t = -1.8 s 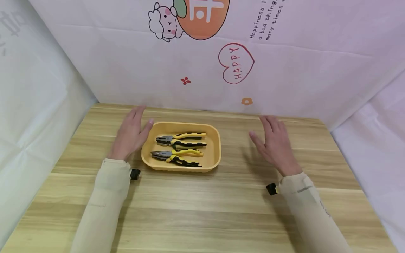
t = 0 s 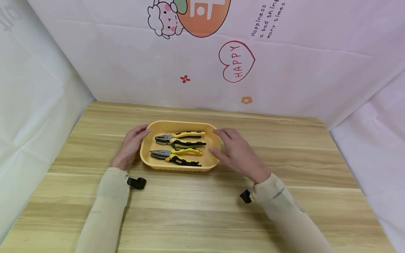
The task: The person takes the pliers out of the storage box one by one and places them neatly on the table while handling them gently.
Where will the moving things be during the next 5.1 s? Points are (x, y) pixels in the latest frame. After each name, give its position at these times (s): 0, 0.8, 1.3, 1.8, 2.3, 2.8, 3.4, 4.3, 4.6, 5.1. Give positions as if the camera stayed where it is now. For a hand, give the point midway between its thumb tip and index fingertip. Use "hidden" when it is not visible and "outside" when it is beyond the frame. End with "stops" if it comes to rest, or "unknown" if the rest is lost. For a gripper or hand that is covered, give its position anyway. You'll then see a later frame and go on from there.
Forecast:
yellow and black needle-nose pliers: (175, 152) (175, 152) (175, 152) (174, 152) (174, 152) (174, 153) (177, 149) (192, 138) (203, 135) (214, 133)
right hand: (215, 140) (191, 149) (185, 154) (184, 155) (184, 156) (183, 156) (186, 151) (201, 146) (210, 143) (222, 141)

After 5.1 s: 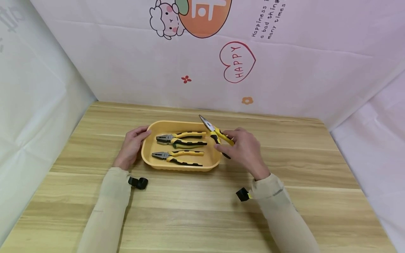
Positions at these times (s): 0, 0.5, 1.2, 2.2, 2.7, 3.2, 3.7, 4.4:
yellow and black needle-nose pliers: (215, 133) (226, 133) (234, 136) (232, 141) stops
right hand: (222, 141) (232, 139) (239, 141) (236, 148) (234, 151) stops

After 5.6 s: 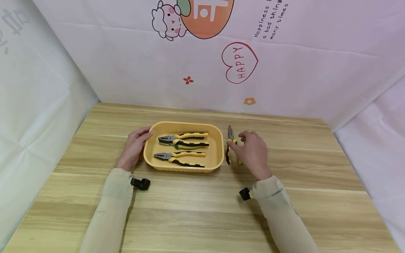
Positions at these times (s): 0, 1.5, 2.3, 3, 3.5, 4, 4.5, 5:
right hand: (237, 139) (195, 143) (191, 140) (190, 140) stops

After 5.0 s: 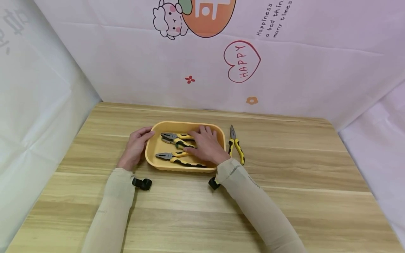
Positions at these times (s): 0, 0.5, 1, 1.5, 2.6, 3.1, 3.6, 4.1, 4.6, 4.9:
large yellow and black combination pliers: (182, 138) (183, 139) (183, 138) (184, 134) (197, 135) (211, 134) (226, 134) (240, 134) (249, 135) (252, 135)
right hand: (189, 141) (189, 141) (190, 140) (192, 137) (201, 141) (215, 140) (229, 140) (244, 139) (252, 139) (255, 140)

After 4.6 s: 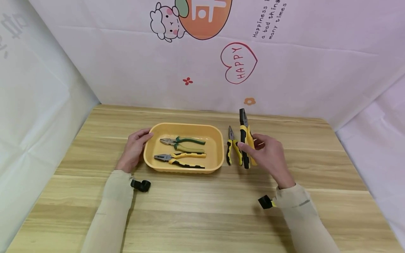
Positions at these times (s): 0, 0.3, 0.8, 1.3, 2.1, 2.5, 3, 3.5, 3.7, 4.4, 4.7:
large yellow and black combination pliers: (246, 135) (250, 135) stops
right hand: (249, 140) (252, 140) (255, 144) (256, 149) stops

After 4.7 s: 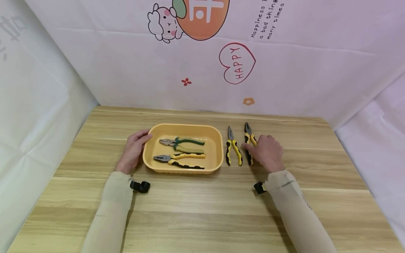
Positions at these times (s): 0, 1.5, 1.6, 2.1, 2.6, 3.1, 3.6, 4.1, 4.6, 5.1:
right hand: (254, 149) (246, 138) (245, 139) (235, 140) (220, 142) (206, 144) (198, 144) (192, 143) (188, 141) (187, 141)

